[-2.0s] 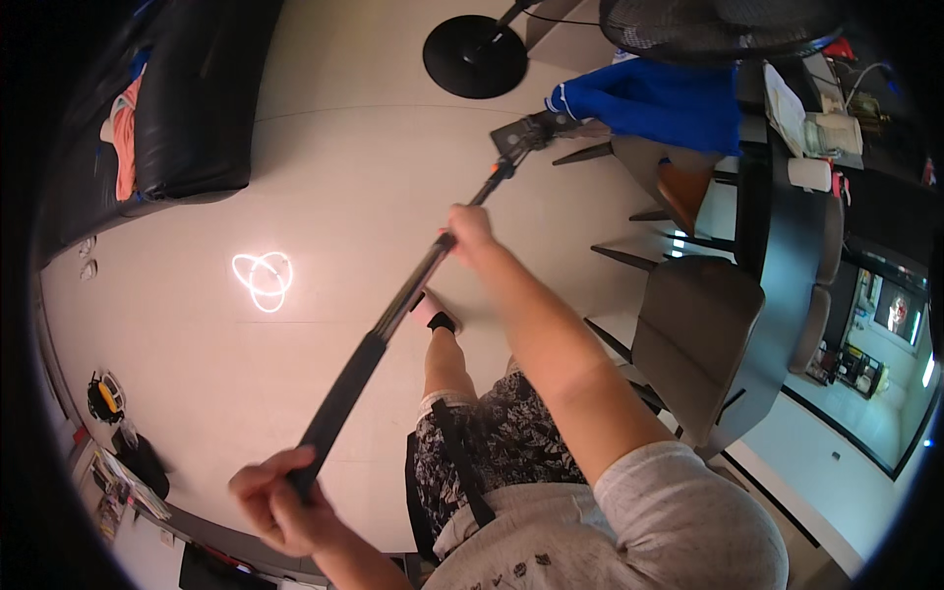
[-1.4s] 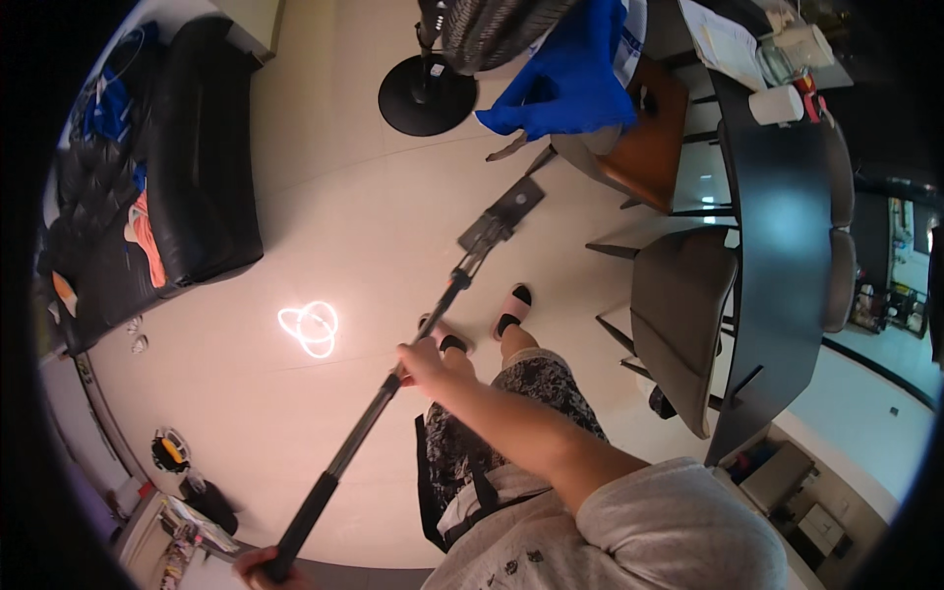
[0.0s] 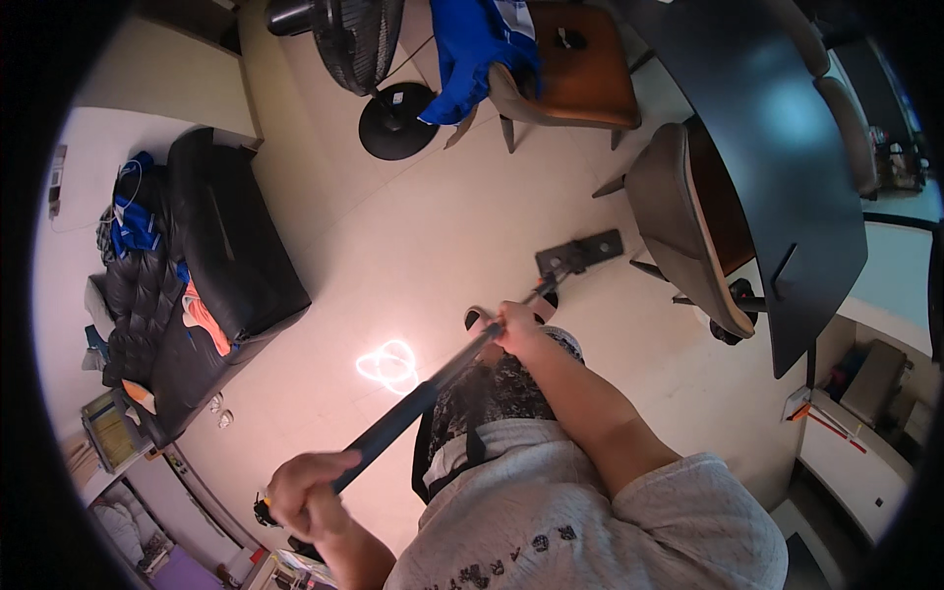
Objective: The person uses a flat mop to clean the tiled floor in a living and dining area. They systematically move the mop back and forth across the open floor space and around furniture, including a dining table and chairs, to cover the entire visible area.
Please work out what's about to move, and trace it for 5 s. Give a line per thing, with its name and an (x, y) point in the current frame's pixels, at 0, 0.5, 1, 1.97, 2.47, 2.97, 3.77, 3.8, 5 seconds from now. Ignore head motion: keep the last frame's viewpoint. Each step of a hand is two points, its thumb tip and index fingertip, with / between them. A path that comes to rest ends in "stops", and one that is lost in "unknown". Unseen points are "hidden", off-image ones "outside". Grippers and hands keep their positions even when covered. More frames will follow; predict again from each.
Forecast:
flat mop with metal pole: (485, 338) (452, 318) (396, 370) (359, 486) (461, 482) (467, 505) (399, 559) (402, 559) (504, 553)
left hand: (324, 478)/(334, 469) (303, 536)/(305, 520) (278, 486)/(294, 492) outside outside outside outside outside outside
right hand: (498, 309)/(505, 310) (445, 291)/(449, 297) (455, 314)/(460, 322) (361, 461)/(367, 470) (473, 428)/(478, 433) (496, 427)/(503, 431) (403, 538)/(408, 538) (406, 539)/(412, 537) (519, 478)/(524, 479)

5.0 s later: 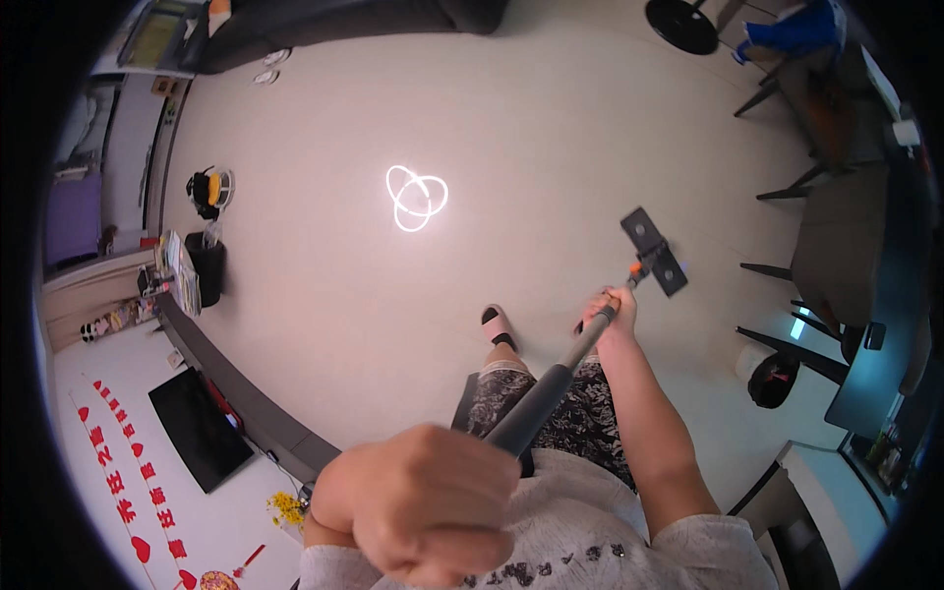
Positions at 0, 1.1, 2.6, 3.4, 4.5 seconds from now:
flat mop with metal pole: (594, 329) (402, 396) (367, 438) (501, 472) (479, 443)
left hand: (482, 547)/(476, 536) (295, 533)/(300, 536) (307, 581)/(315, 577) (348, 530)/(359, 527) (437, 575)/(426, 559)
right hand: (611, 287)/(612, 294) (401, 388)/(420, 383) (380, 392)/(381, 397) (520, 429)/(519, 431) (477, 432)/(477, 436)

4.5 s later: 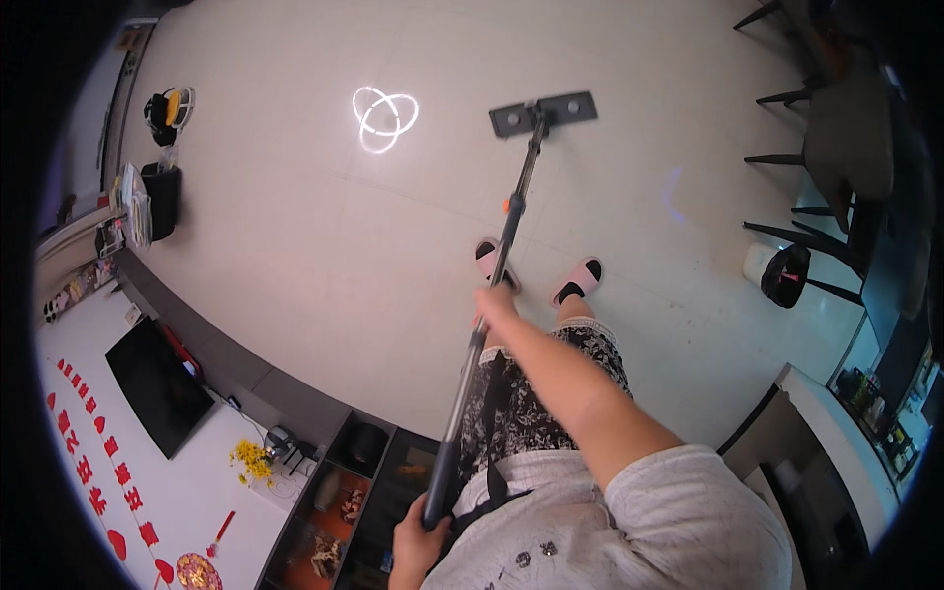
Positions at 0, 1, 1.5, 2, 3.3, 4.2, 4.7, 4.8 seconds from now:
flat mop with metal pole: (488, 302) (483, 237) (436, 265) (441, 325) (419, 335) (568, 332) (368, 329) (349, 361)
left hand: (448, 520)/(428, 497) (462, 442)/(438, 427) (457, 489)/(445, 481) (433, 551)/(427, 541) (318, 561)/(304, 543) (440, 520)/(433, 492) (327, 553)/(304, 531) (307, 581)/(281, 557)
right hand: (480, 298)/(480, 303) (486, 212)/(486, 216) (433, 270)/(435, 278) (439, 367)/(447, 364) (410, 312)/(423, 313) (569, 281)/(565, 286) (369, 298)/(383, 293) (348, 332)/(363, 327)

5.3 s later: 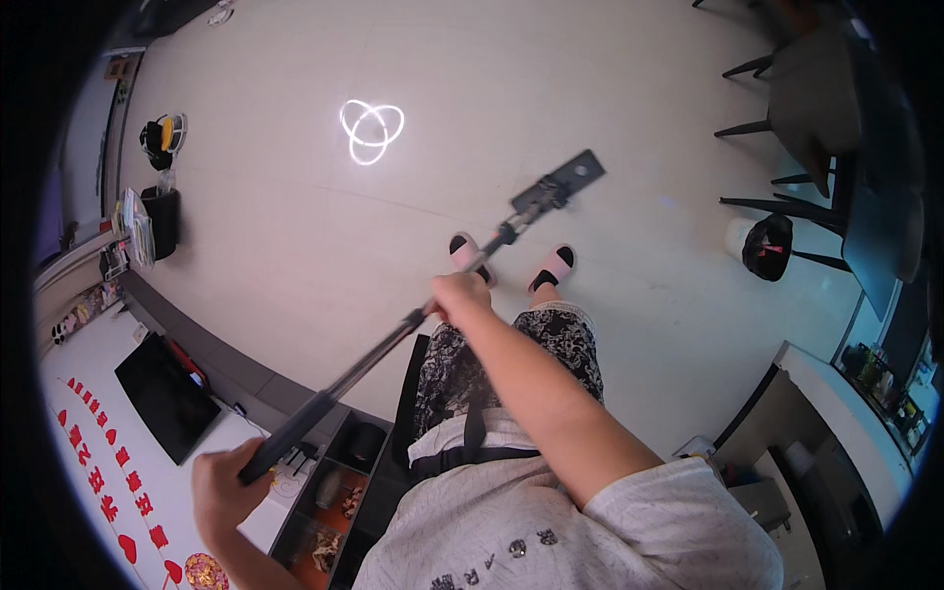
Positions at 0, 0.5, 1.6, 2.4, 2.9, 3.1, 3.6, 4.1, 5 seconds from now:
flat mop with metal pole: (428, 311) (541, 298) (625, 313) (673, 335) (671, 341) (664, 336) (607, 333) (676, 319) (752, 262)
left hand: (267, 482)/(260, 447) (405, 458)/(395, 424) (520, 485)/(515, 442) (615, 454)/(629, 407) (636, 460)/(635, 428) (620, 452)/(620, 420) (501, 520)/(529, 483) (501, 465)/(547, 412) (846, 92)/(817, 76)
right hand: (437, 288)/(440, 292) (546, 269)/(546, 275) (616, 271)/(611, 283) (652, 300)/(652, 306) (657, 299)/(659, 308) (653, 300)/(656, 307) (605, 282)/(613, 294) (674, 308)/(676, 313) (751, 287)/(740, 279)

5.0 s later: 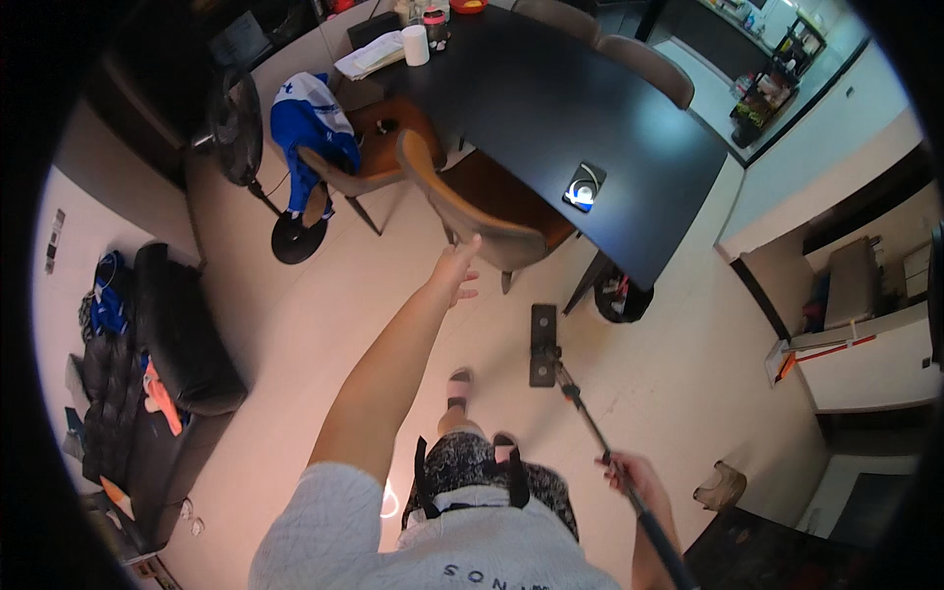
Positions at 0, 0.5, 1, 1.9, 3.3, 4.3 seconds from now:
flat mop with metal pole: (599, 440) (591, 421) (598, 391) (571, 373) (534, 354) (518, 266)
brown leather dining chair: (487, 209) (461, 222) (334, 349) (307, 380) stops
left hand: (479, 240)/(461, 251) (414, 224)/(410, 225) (258, 410)/(252, 408) (598, 396)/(600, 406) (561, 389)/(555, 398) (524, 270)/(519, 277)
right hand: (614, 455)/(604, 460) (601, 446)/(601, 448) (601, 410)/(608, 404) (657, 476)/(651, 446) (579, 477)/(589, 459) (538, 322)/(543, 312)

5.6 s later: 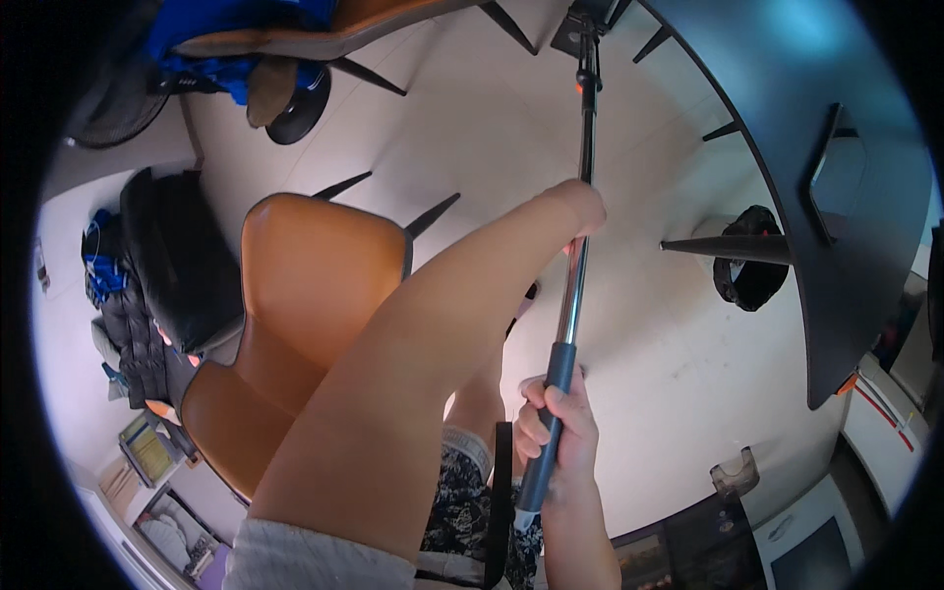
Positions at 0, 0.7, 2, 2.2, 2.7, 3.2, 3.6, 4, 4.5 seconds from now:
flat mop with metal pole: (581, 221) (663, 370) (731, 289) (666, 332) (656, 382) (648, 378) (677, 338) (668, 428) (539, 382)
left hand: (585, 222)/(576, 237) (665, 434)/(648, 426) (730, 354)/(710, 313) (655, 419)/(640, 379) (654, 499)/(629, 453) (649, 504)/(628, 455) (681, 331)/(661, 315) (666, 452)/(649, 433) (568, 386)/(542, 373)
right hand: (557, 393)/(560, 353) (592, 572)/(622, 541) (714, 431)/(730, 392) (620, 490)/(644, 453) (607, 573)/(636, 528) (600, 585)/(633, 538) (667, 506)/(679, 457) outside/(637, 555) (569, 570)/(578, 519)

